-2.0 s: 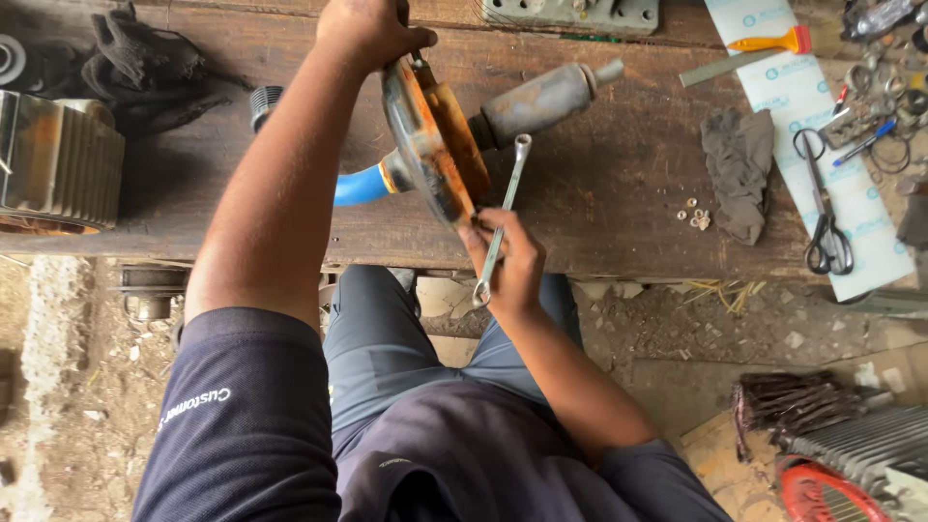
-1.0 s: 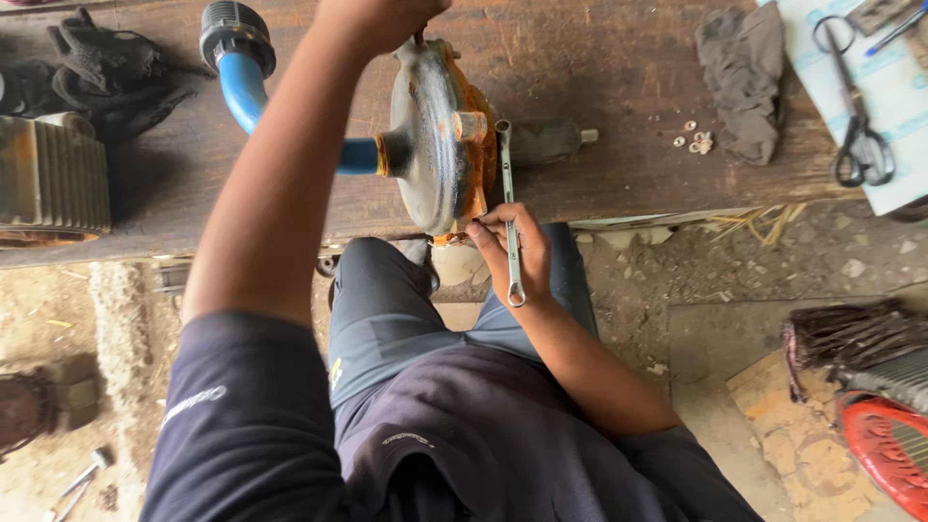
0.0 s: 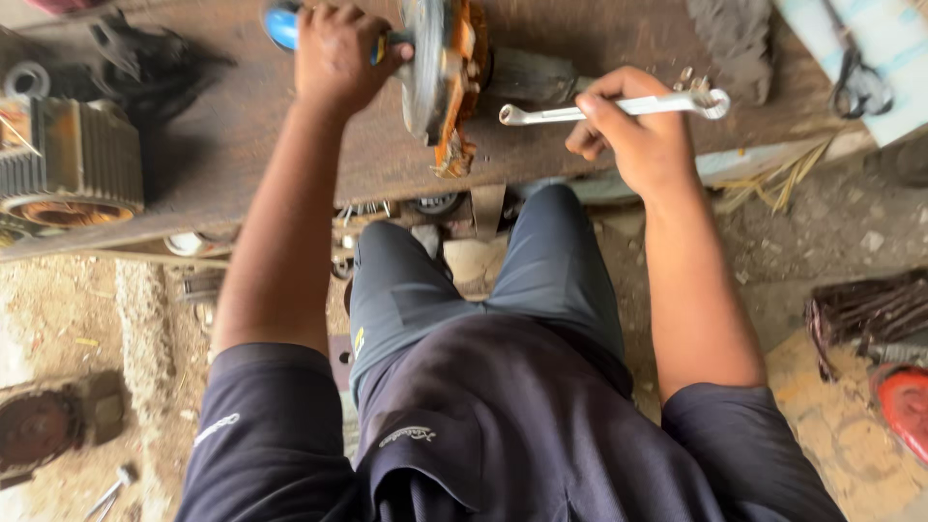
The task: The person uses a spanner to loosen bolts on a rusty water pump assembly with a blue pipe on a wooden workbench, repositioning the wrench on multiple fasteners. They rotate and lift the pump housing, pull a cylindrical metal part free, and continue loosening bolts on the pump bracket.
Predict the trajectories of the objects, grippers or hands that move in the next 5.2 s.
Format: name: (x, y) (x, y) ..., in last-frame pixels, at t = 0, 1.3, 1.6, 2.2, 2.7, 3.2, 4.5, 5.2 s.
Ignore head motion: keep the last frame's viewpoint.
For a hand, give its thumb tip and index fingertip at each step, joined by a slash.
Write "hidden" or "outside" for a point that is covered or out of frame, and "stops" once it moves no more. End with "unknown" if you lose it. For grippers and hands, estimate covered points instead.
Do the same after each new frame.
rusty water pump assembly with blue pipe: (438, 65) (421, 21) (421, 28) (421, 32) (421, 32) (424, 30) outside outside
silver ring spanner: (615, 109) outside (560, 44) (546, 11) outside outside outside outside
left hand: (417, 55)/(385, 33) (461, 88)/outside (462, 87)/outside (463, 89)/outside (463, 90)/outside (465, 86)/outside (443, 69)/outside (455, 75)/outside
right hand: (590, 101)/(588, 106) outside (549, 18)/(538, 44) unknown

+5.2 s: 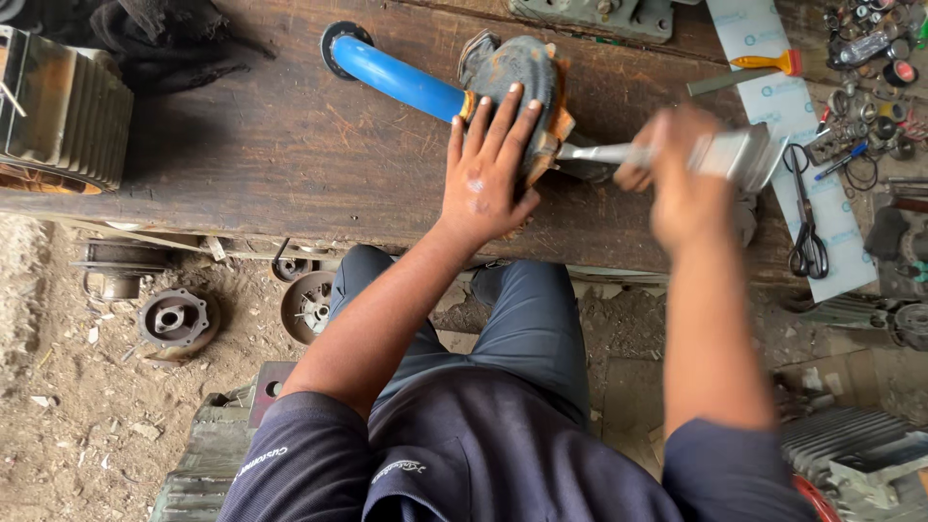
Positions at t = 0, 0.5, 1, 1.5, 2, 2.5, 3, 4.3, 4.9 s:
rusty water pump assembly with blue pipe: (510, 116) (523, 138) (516, 138) (516, 133) (515, 131) (507, 137) (508, 138) (516, 137) (516, 136)
silver ring spanner: (660, 155) (630, 242) (659, 110) (667, 162) (566, 238) (633, 209) (634, 101) (665, 187) (628, 88)
right hand: (662, 121)/(637, 155) (608, 253)/(606, 245) (669, 63)/(649, 101) (670, 126)/(646, 151) (541, 252)/(552, 245) (652, 208)/(630, 207) (651, 37)/(628, 86) (701, 150)/(668, 170) (637, 13)/(629, 62)

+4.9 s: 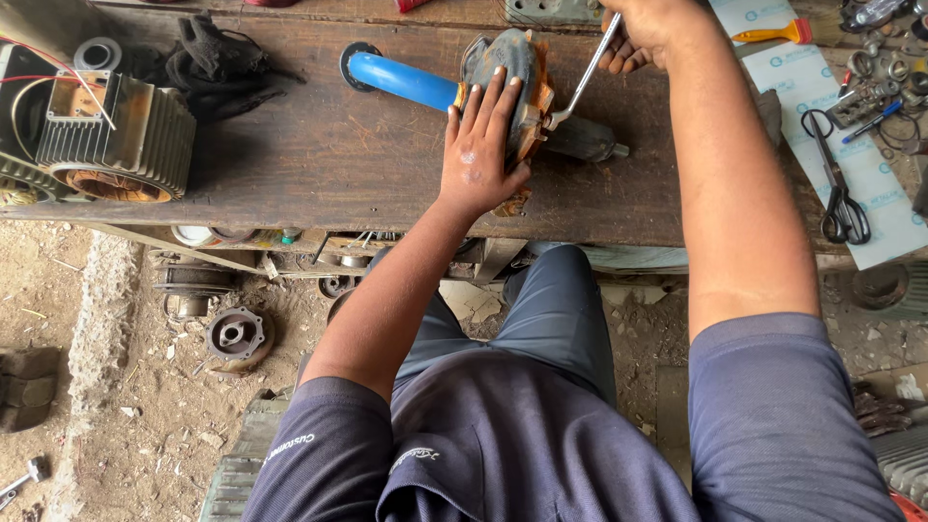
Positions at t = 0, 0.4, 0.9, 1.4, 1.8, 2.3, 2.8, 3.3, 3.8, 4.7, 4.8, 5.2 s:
silver ring spanner: (600, 51) (598, 52) (618, 63) (559, 199) (582, 197) (617, 56) (594, 45) (557, 193) (661, 109) (549, 191) (544, 191) (556, 196)
right hand: outside/(599, 28) outside/(596, 29) (649, 17)/(631, 45) (546, 222)/(552, 218) (551, 238)/(559, 231) outside/(626, 3) outside/(594, 7) (544, 222)/(553, 208) (696, 77)/(684, 90) (524, 240)/(529, 228) (518, 236)/(521, 223) (541, 235)/(543, 223)

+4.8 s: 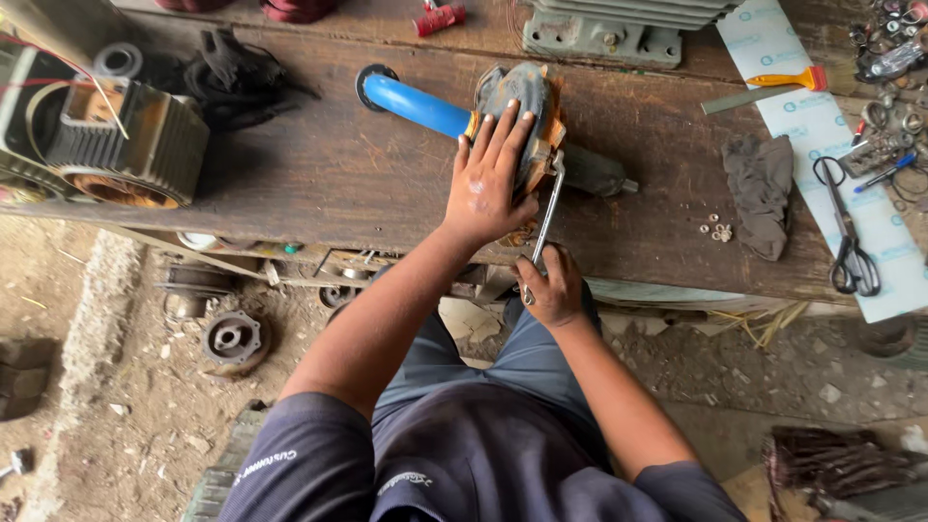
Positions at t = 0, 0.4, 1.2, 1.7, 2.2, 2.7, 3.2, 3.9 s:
silver ring spanner: (545, 228) (556, 235) (652, 84) (644, 83) (551, 228) (671, 171) (637, 94) (581, 230)
right hand: (516, 270)/(520, 259) (539, 273)/(541, 261) (666, 32)/(658, 58) (658, 35)/(652, 60) (525, 271)/(530, 261) (705, 150)/(693, 155) (667, 38)/(652, 59) (580, 253)/(583, 245)

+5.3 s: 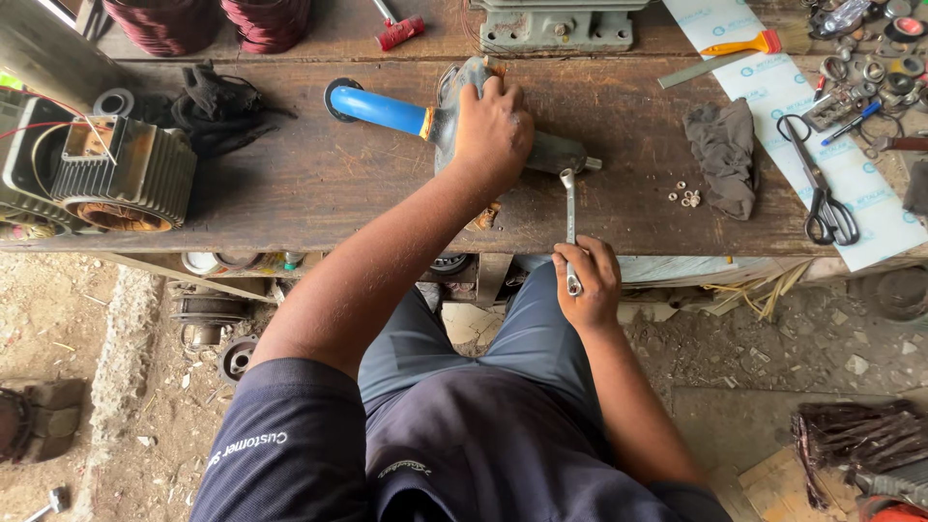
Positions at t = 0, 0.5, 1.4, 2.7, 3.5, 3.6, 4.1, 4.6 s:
silver ring spanner: (571, 232) (597, 212) (537, 65) (610, 138) (565, 68) (579, 74) (538, 207) (580, 73)
left hand: (514, 138)/(511, 136) (506, 146)/(505, 130) (487, 177)/(447, 111) stops
right hand: (555, 253)/(560, 246) (574, 196)/(575, 201) (505, 40)/(521, 69) (601, 113)/(589, 130) (553, 45)/(551, 75) (554, 70)/(552, 100) (519, 221)/(521, 209) (571, 52)/(569, 71)

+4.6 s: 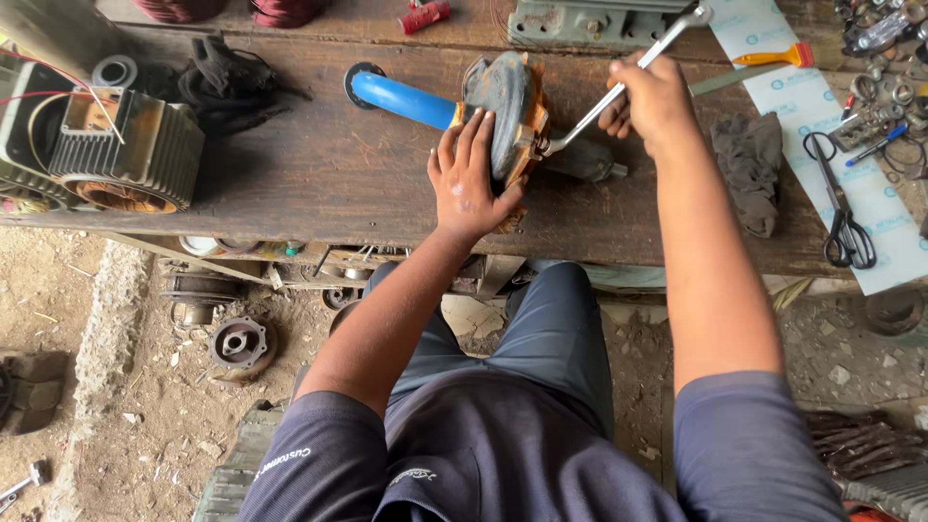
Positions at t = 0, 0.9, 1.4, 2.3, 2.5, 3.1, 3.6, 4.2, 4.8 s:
silver ring spanner: (626, 81) (538, 213) (589, 211) (594, 73) (591, 63) (540, 216) (585, 214) (618, 80) (619, 70)
right hand: (620, 59)/(615, 78) (517, 236)/(521, 224) (582, 217)/(589, 208) (586, 36)/(585, 60) (583, 29)/(582, 53) (522, 244)/(530, 225) (573, 232)/(579, 218) (624, 49)/(619, 58) (630, 35)/(627, 43)

